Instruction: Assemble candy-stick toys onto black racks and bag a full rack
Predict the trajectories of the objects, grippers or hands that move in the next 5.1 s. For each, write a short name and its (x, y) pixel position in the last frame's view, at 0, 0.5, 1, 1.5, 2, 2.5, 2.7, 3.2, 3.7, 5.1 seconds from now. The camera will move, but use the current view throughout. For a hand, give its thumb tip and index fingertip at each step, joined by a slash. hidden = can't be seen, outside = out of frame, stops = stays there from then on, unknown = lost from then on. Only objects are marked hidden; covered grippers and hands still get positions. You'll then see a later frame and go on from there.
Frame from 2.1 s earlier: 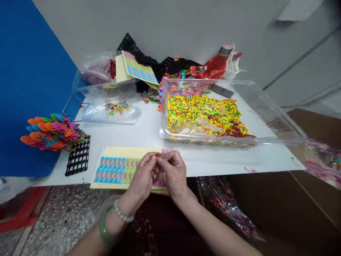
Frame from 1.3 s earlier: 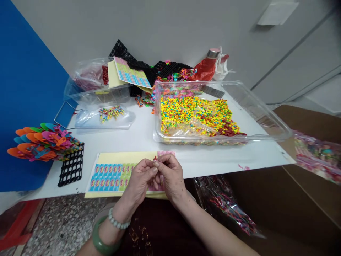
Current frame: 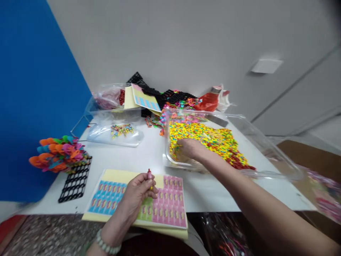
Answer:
clear candy tube with red cap: (151, 181) (128, 138) hidden hidden hidden hidden hidden hidden hidden hidden
small clear candy tube: hidden hidden hidden (182, 146) (179, 144) (175, 141) (179, 138) (189, 144) (187, 133) (158, 181)
thin white stick: hidden hidden (149, 163) (145, 171) (147, 173) (147, 167) (163, 154) hidden hidden hidden
left hand: (156, 180)/(153, 179) (133, 146)/(131, 140) (152, 164)/(152, 160) (148, 171)/(148, 169) (149, 173)/(151, 172) (151, 167)/(152, 165) (166, 153)/(169, 151) (192, 143)/(188, 138) (196, 135)/(189, 131) (162, 185)/(164, 180)
right hand: (183, 148)/(179, 149) (186, 154)/(184, 156) (185, 147)/(179, 146) (187, 146)/(185, 144) (186, 144)/(183, 145) (176, 142)/(177, 140) (180, 139)/(182, 137) (197, 142)/(196, 144) (223, 145)/(219, 145) (164, 179)/(166, 177)

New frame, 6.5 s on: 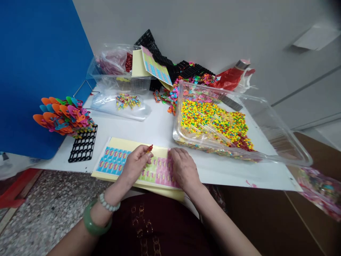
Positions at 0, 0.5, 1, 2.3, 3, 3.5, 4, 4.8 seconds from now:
small clear candy tube: (147, 151) (160, 150) (164, 158) (166, 162) (175, 159) (170, 156) hidden hidden
small clear candy tube: hidden hidden hidden hidden hidden hidden (215, 121) (206, 111)
small red cap: (151, 147) (164, 148) (164, 149) (170, 153) (177, 151) (171, 150) hidden hidden
pink label sticker: hidden hidden (177, 155) (169, 157) (176, 155) hidden hidden hidden
left hand: (153, 154)/(154, 153) (163, 152)/(163, 155) (168, 155)/(166, 153) (169, 153)/(167, 152) (179, 163)/(176, 165) (178, 165)/(175, 169) (141, 107)/(137, 98) (187, 126)/(190, 128)
right hand: (173, 158)/(168, 151) (169, 157)/(165, 153) (180, 154)/(183, 155) (171, 156)/(175, 159) (177, 152)/(173, 151) (172, 155)/(172, 161) (220, 124)/(213, 127) (207, 113)/(205, 109)

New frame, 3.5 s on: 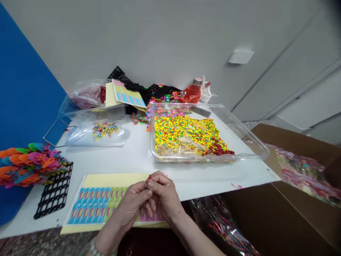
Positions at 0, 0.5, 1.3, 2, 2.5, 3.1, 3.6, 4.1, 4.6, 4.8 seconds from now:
small clear candy tube: hidden (186, 137) (179, 127) (167, 136) (166, 134) (165, 132) (170, 135) (170, 130) (153, 152) (148, 165)
thin white stick: hidden hidden (159, 149) (144, 161) (141, 163) (146, 150) hidden hidden hidden hidden
small red cap: hidden hidden hidden hidden hidden hidden hidden hidden (183, 133) (172, 143)
left hand: (157, 193)/(158, 196) (118, 136)/(114, 129) (159, 149)/(162, 150) (143, 160)/(147, 163) (140, 162)/(143, 167) (148, 149)/(152, 150) (173, 138)/(174, 137) (178, 131)/(173, 128) (159, 152)/(159, 149) (154, 165)/(156, 161)
right hand: (150, 183)/(152, 188) (191, 139)/(187, 142) (181, 130)/(178, 126) (170, 136)/(167, 136) (176, 139)/(173, 139) (166, 134)/(165, 130) (173, 132)/(175, 132) (207, 130)/(210, 129) (184, 130)/(184, 133) (149, 154)/(149, 158)

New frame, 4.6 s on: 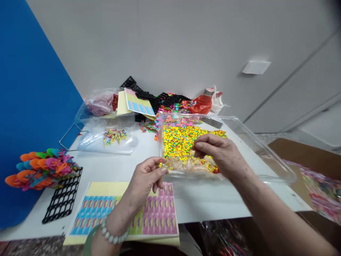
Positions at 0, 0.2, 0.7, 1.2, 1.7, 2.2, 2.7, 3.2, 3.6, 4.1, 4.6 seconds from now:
small clear candy tube: (161, 166) (156, 179) (147, 190) (147, 194) (147, 205) (150, 199) (150, 192) (157, 200) (159, 203) (156, 208) (157, 211)
small red cap: (194, 148) (182, 158) (148, 186) (147, 191) (150, 193) (153, 194) (153, 187) (156, 191) (161, 193) (161, 194) (158, 197)
pink label sticker: hidden hidden hidden hidden hidden hidden hidden (178, 189) (160, 200) (159, 200) (158, 202)
left hand: (168, 168)/(167, 162) (162, 180)/(164, 175) (152, 195)/(158, 185) (151, 197)/(157, 189) (151, 205)/(156, 202) (155, 202)/(155, 204) (157, 193)/(156, 195) (162, 200)/(160, 196) (164, 203)/(164, 198) (160, 197)/(163, 198) (158, 192)/(160, 195)
right hand: (195, 145)/(194, 148) (158, 170)/(158, 173) (149, 182)/(150, 186) (148, 188)/(151, 193) (149, 200)/(150, 205) (166, 187)/(164, 185) (165, 198)/(159, 191) (180, 192)/(185, 195) (159, 199)/(170, 206) (160, 198)/(168, 205) (157, 201)/(162, 202)

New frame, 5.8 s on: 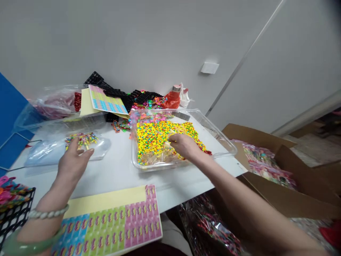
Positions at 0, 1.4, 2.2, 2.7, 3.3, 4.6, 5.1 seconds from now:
small clear candy tube: (168, 142) (147, 141) (146, 137) (146, 144) hidden hidden (150, 140)
thin white stick: hidden (145, 147) (144, 142) (145, 149) (139, 154) (125, 152) hidden
left hand: (97, 147)/(89, 141) (146, 150)/(149, 153) (144, 145)/(145, 150) (149, 151)/(147, 161) (138, 159)/(137, 172) (127, 151)/(132, 151) (146, 144)/(149, 140)
right hand: (172, 145)/(169, 148) (148, 135)/(148, 133) (147, 131)/(150, 130) (145, 136)/(151, 139) (167, 118)/(178, 124) (150, 144)/(146, 144) (151, 137)/(152, 136)

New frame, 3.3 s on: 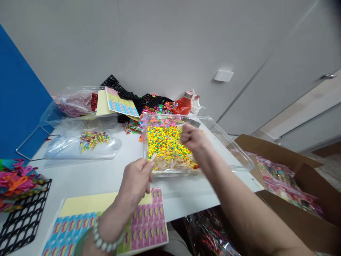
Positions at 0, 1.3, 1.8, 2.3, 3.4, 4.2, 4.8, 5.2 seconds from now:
small clear candy tube: hidden hidden (162, 145) hidden (168, 145) (159, 165) (137, 203) (133, 207)
thin white stick: (153, 159) (139, 155) hidden hidden hidden hidden hidden hidden
small red cap: hidden hidden hidden hidden hidden (180, 155) (142, 200) (143, 198)
left hand: (152, 164)/(150, 177) (142, 154)/(145, 155) (159, 149)/(162, 145) (154, 146)/(155, 146) (177, 149)/(169, 145) (164, 170)/(162, 167) (141, 209)/(144, 203) (137, 212)/(138, 207)
right hand: (183, 126)/(193, 132) (160, 149)/(156, 148) (164, 143)/(164, 141) (155, 147)/(152, 147) (200, 146)/(203, 145) (182, 153)/(184, 149) (144, 203)/(139, 205) (141, 202)/(140, 199)

